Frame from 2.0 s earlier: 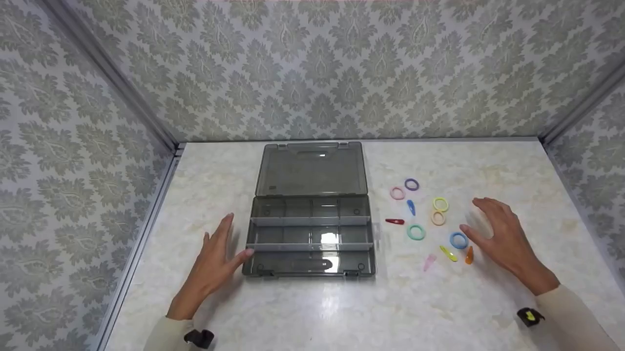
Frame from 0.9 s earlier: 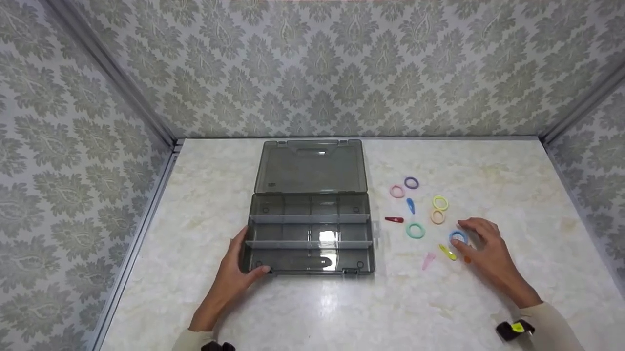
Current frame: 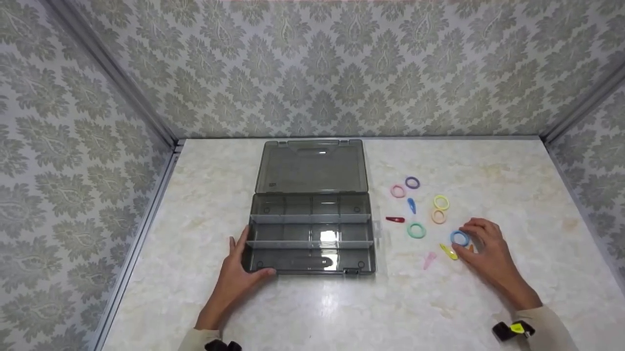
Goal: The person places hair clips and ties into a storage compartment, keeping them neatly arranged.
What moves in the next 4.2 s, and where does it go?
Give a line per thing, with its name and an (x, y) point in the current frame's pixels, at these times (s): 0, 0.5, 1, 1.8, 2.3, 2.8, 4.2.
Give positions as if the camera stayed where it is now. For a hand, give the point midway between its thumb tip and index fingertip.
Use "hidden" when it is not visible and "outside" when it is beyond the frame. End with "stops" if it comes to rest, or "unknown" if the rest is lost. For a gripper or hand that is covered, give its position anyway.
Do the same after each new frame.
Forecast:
blue hair tie: (460, 239) (455, 234) (432, 214) (373, 201) (354, 194) (337, 192) (297, 201)
right hand: (450, 236) (447, 231) (423, 213) (365, 200) (346, 194) (329, 192) (290, 200)

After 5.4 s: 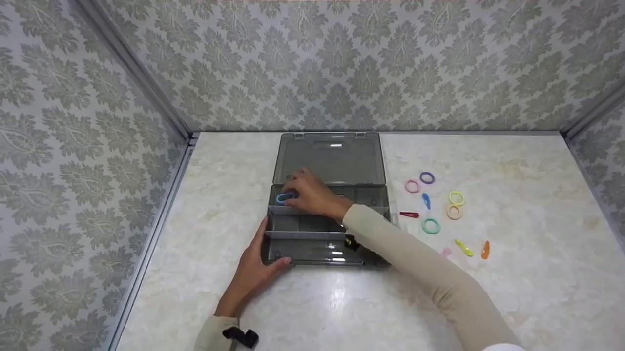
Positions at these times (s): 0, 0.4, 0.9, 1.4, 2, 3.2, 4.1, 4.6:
right hand: (277, 198) (277, 196) (296, 192) (322, 186) (356, 191) (400, 221) (421, 224) (425, 225)

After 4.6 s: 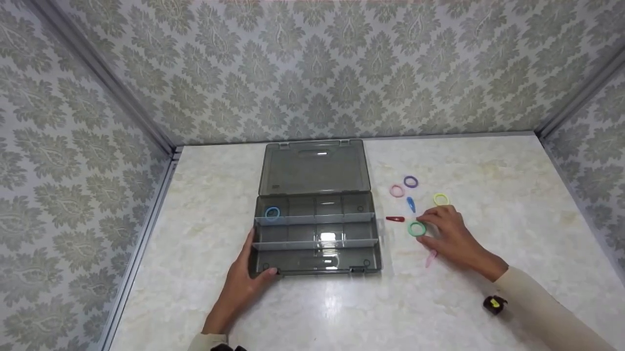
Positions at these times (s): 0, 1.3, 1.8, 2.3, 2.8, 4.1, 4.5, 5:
green hair tie: (417, 229) (413, 225) (405, 205) (388, 192) (371, 185) (327, 189) (317, 194) (301, 202)
right hand: (411, 229) (408, 224) (401, 207) (381, 193) (365, 186) (322, 189) (312, 193) (297, 202)

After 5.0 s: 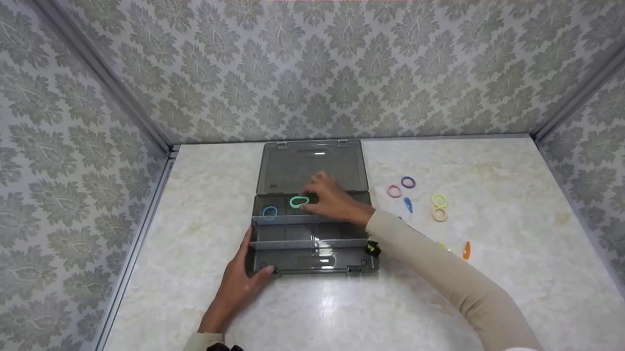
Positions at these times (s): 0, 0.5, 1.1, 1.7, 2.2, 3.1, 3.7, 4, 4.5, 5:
green hair tie: (299, 202) (290, 208) (287, 212) stops
right hand: (295, 201) (285, 207) (282, 212) (286, 206) (314, 197) (353, 186) (369, 182) (379, 182) (389, 188) (389, 190)

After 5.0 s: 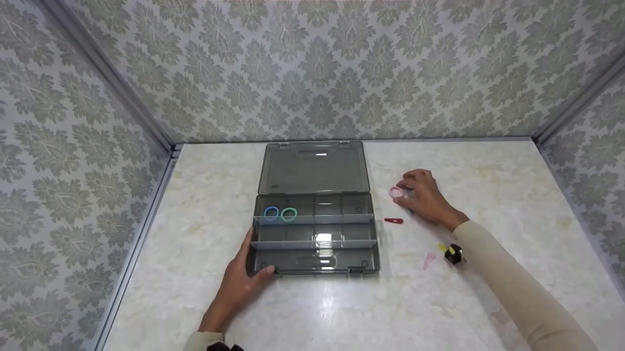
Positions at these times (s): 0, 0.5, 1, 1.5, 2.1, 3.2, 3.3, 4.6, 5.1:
pink hair tie: (396, 192) (394, 188) (383, 188) (368, 193) (351, 201) (322, 203) (319, 204) (312, 211) (312, 211)
right hand: (390, 192) (386, 186) (376, 187) (362, 194) (345, 201) (316, 203) (313, 202) (306, 206) (332, 189)

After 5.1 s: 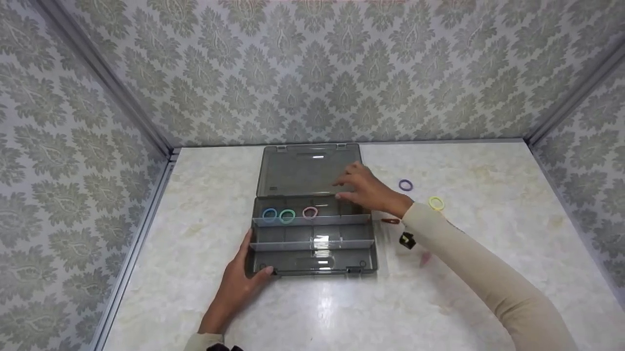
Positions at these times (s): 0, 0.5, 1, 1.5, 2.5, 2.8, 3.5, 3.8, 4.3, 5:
purple hair tie: (405, 185) (405, 185) (405, 185) (405, 185) (405, 185) (399, 184) (379, 189) (371, 194) (353, 203) (341, 203)
right hand: (329, 191) (358, 174) (385, 168) (398, 178) (398, 184) (391, 183) (371, 190) (363, 194) (346, 203) (335, 204)

